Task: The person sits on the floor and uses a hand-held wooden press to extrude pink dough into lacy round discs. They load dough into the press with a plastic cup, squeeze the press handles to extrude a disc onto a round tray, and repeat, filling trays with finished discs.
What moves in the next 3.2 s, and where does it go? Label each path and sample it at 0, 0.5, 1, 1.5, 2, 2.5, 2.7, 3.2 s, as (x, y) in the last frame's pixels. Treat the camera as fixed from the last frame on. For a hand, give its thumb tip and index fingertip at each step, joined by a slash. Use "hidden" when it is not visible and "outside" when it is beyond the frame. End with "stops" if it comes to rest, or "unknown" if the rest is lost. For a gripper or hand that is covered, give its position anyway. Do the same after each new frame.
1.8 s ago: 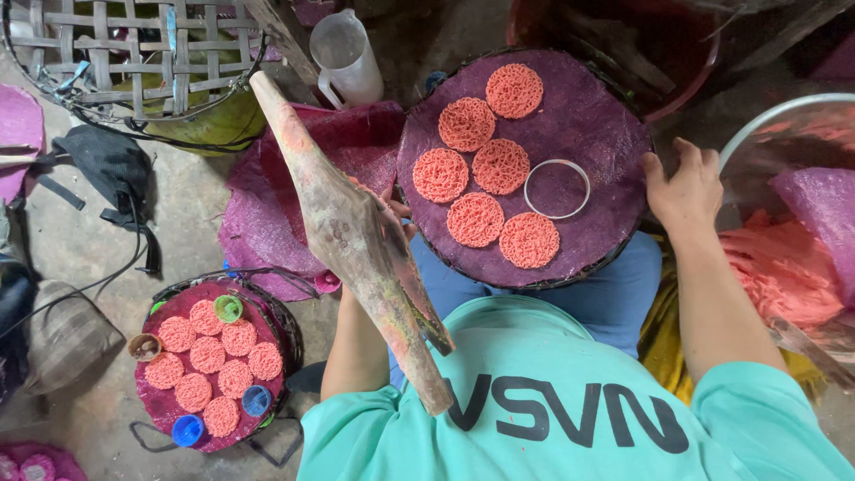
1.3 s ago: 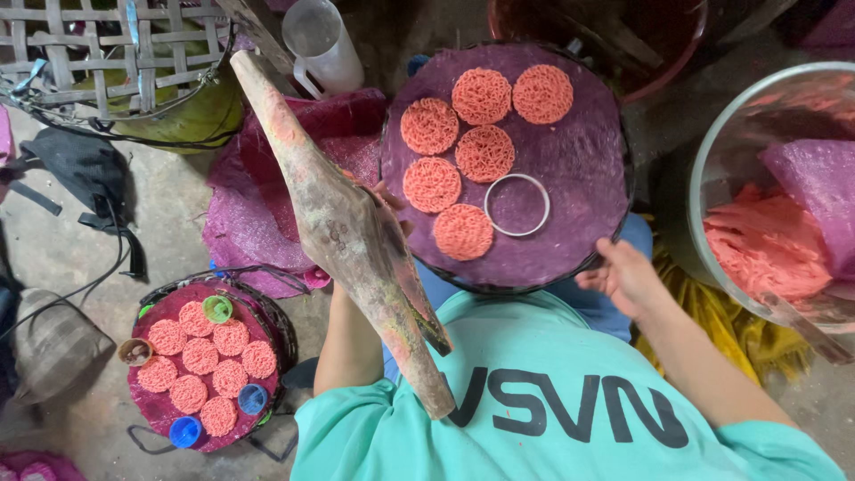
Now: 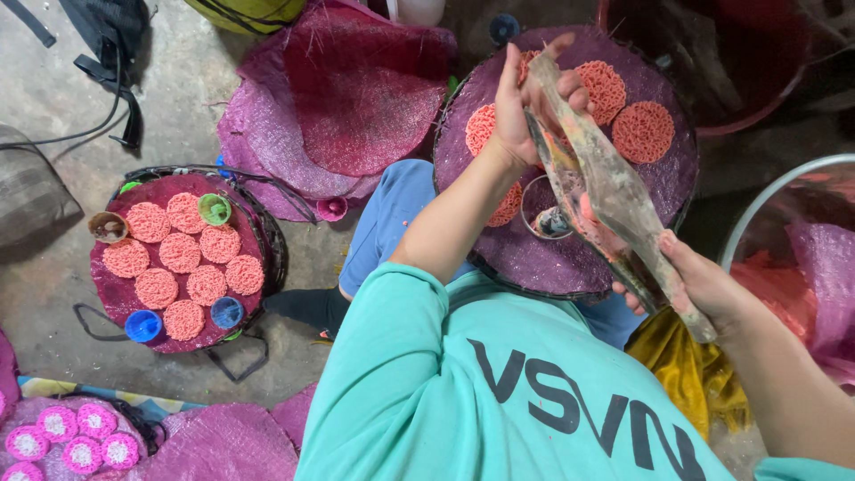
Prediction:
wooden press half with plunger: (615, 190) (617, 181) (586, 185) (611, 201) (601, 160) (420, 174) (429, 178) (437, 179)
wooden press half with dough barrel: (581, 207) (581, 193) (558, 194) (577, 209) (562, 171) (481, 248) hidden hidden
left hand: (510, 43)/(572, 36) (519, 15)/(576, 19) (495, 30)/(550, 45) (519, 39)/(583, 46) (595, 190)/(598, 135) (469, 207)/(469, 150) (475, 206)/(473, 146) (466, 214)/(456, 146)
right hand: (661, 233)/(622, 243) (655, 227)/(634, 251) (628, 241)/(612, 256) (662, 255)/(636, 274) (641, 216)/(613, 216) (583, 224)/(592, 226) (589, 221)/(596, 222) (590, 222)/(600, 224)

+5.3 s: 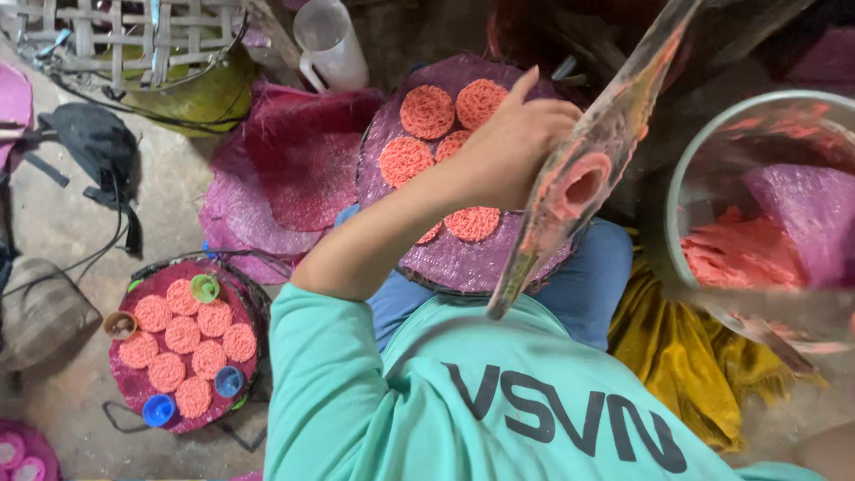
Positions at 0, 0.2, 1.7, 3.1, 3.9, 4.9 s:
wooden press half with plunger: hidden (775, 240) (656, 214) (640, 222) (635, 227) (626, 249)
wooden press half with dough barrel: (581, 180) (607, 226) (545, 169) (538, 188) (535, 188) (533, 201)
flat wooden dough spatula: (775, 345) hidden (755, 305) (794, 323) (769, 317) (769, 317)
left hand: (579, 212)/(603, 152) (640, 248)/(673, 186) (602, 182)/(602, 144) (592, 200)/(593, 161) (587, 203)/(591, 162) (574, 222)/(584, 179)

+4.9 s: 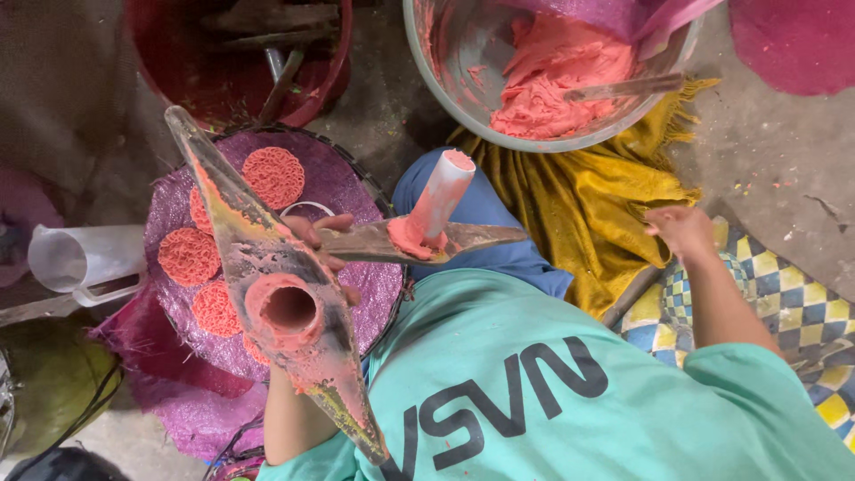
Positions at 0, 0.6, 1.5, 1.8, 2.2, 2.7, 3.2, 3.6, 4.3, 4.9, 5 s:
wooden press half with plunger: (417, 240) (424, 248) (435, 237) (430, 235) (419, 249) (457, 196) (460, 196) (436, 182) (432, 184) (412, 186) (439, 186)
wooden press half with dough barrel: (290, 309) (302, 321) (329, 291) (326, 288) (309, 294) (422, 150) (411, 147) (372, 140) (358, 138) (320, 155) (344, 138)
flat wooden dough spatula: (625, 88) (625, 88) (604, 87) (594, 83) (612, 88) (620, 63) (542, 198) outside (483, 101) (486, 111) (466, 79)
left hand: (345, 280)/(320, 225) (355, 289)/(330, 229) (378, 259)/(360, 198) (375, 259)/(356, 196) (366, 273)/(350, 213) (430, 151)/(395, 94) (425, 155)/(395, 113) (385, 149)/(341, 104) (367, 146)/(333, 110) (334, 141)/(286, 83) (355, 127)/(311, 80)
right hand: (646, 214)/(647, 211) (620, 180)/(633, 163) (608, 107)/(618, 80) (610, 89)/(615, 82) (625, 86)/(631, 79) (695, 57)/(663, 53) (522, 177)/(464, 184) outside (613, 71)/(571, 50) (548, 109)/(548, 75) (538, 79)/(553, 45)

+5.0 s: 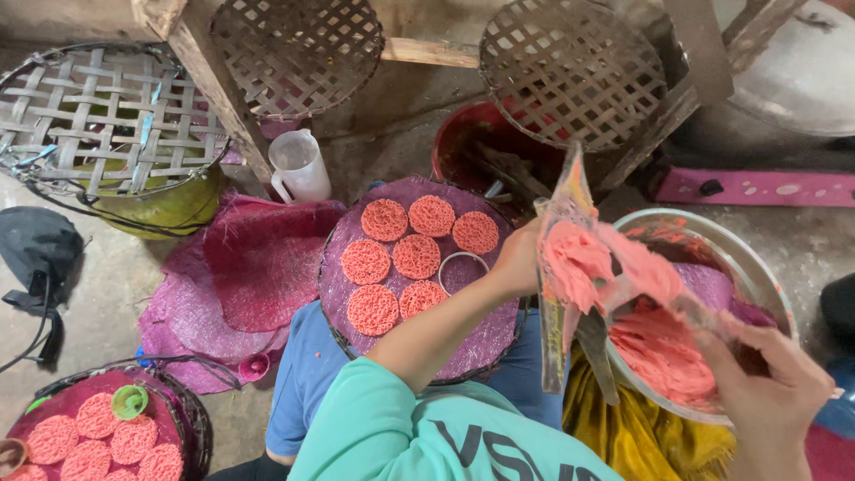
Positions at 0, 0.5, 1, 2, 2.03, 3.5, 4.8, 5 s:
wooden press half with plunger: (590, 331) (580, 332) (560, 305) (523, 281) (523, 277) (388, 371) (454, 417) (461, 417)
wooden press half with dough barrel: (564, 261) (553, 251) (525, 229) (427, 305) (425, 306) (402, 329) (376, 275) (382, 274)
flat wooden dough spatula: (675, 294) (652, 306) (664, 313) (692, 400) stops
left hand: (582, 262)/(576, 225) (567, 259)/(559, 229) (533, 217)/(548, 206) (445, 317)/(456, 285) (438, 321)/(451, 285) (402, 330)/(409, 308) (412, 277)/(413, 246) (417, 279)/(418, 245)
right hand: (706, 328)/(728, 320) (661, 323)/(682, 317) (691, 338)/(697, 325) (556, 294)/(487, 267) (553, 293)/(492, 263) (467, 420)/(493, 401) (578, 422)/(576, 406) (583, 418)/(582, 406)

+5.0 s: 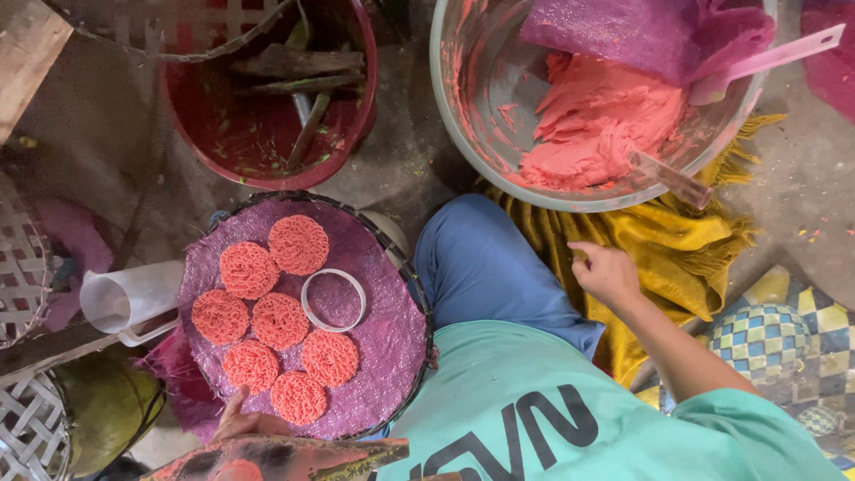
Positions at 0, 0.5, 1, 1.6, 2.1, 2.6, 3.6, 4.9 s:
wooden press half with plunger: (444, 477) (371, 480) outside (365, 381) (372, 251) (306, 273) (287, 300) outside
wooden press half with dough barrel: (247, 464) (256, 463) (265, 452) (320, 422) (369, 306) (310, 306) (297, 325) outside
white ring mold: (333, 301) (333, 301) (333, 301) (333, 301) (333, 301) (333, 301) (333, 301) (355, 270)
left hand: (292, 401)/(259, 366) (305, 395)/(267, 359) (325, 391)/(285, 352) (333, 455)/(316, 368) (185, 319)/(83, 190) (147, 267)/(144, 227) (122, 295)/(138, 272) outside
right hand: (580, 262)/(573, 247) (584, 264)/(587, 259) (564, 272)/(560, 250) (480, 476)/(420, 409) (465, 256)/(471, 265) (348, 314)/(375, 280) (348, 332)/(361, 291) (360, 263)/(370, 246)

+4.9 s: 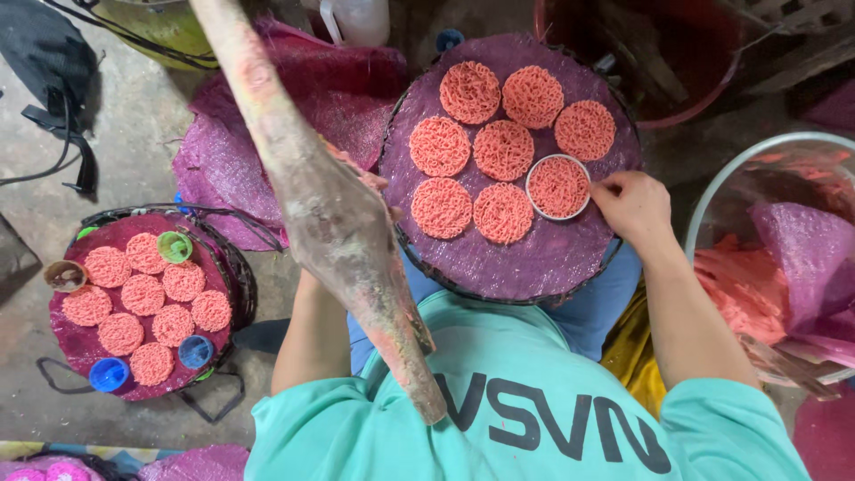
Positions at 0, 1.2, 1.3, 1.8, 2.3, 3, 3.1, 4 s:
wooden press half with plunger: (334, 214) (316, 239) (320, 242) (326, 250) (610, 236) (621, 267) (608, 255) (592, 248)
wooden press half with dough barrel: (401, 287) (389, 301) (390, 304) (393, 316) (548, 238) (583, 280) (573, 266) (564, 257)
white ring mold: (558, 187) (565, 249) (555, 265) (549, 254) (547, 265) stops
left hand: (375, 209)/(370, 162) (356, 226)/(361, 182) (356, 224)/(363, 182) (354, 226)/(363, 185) (536, 249)/(544, 185) (514, 99)/(580, 89) (504, 95)/(565, 84) (516, 82)/(568, 96)
right hand: (592, 188)/(602, 188) (602, 253)/(609, 251) (591, 265)/(598, 263) (585, 254)/(593, 255) (620, 334)/(553, 286) (671, 303)/(626, 318) (656, 297)/(612, 311) (643, 306)/(623, 329)

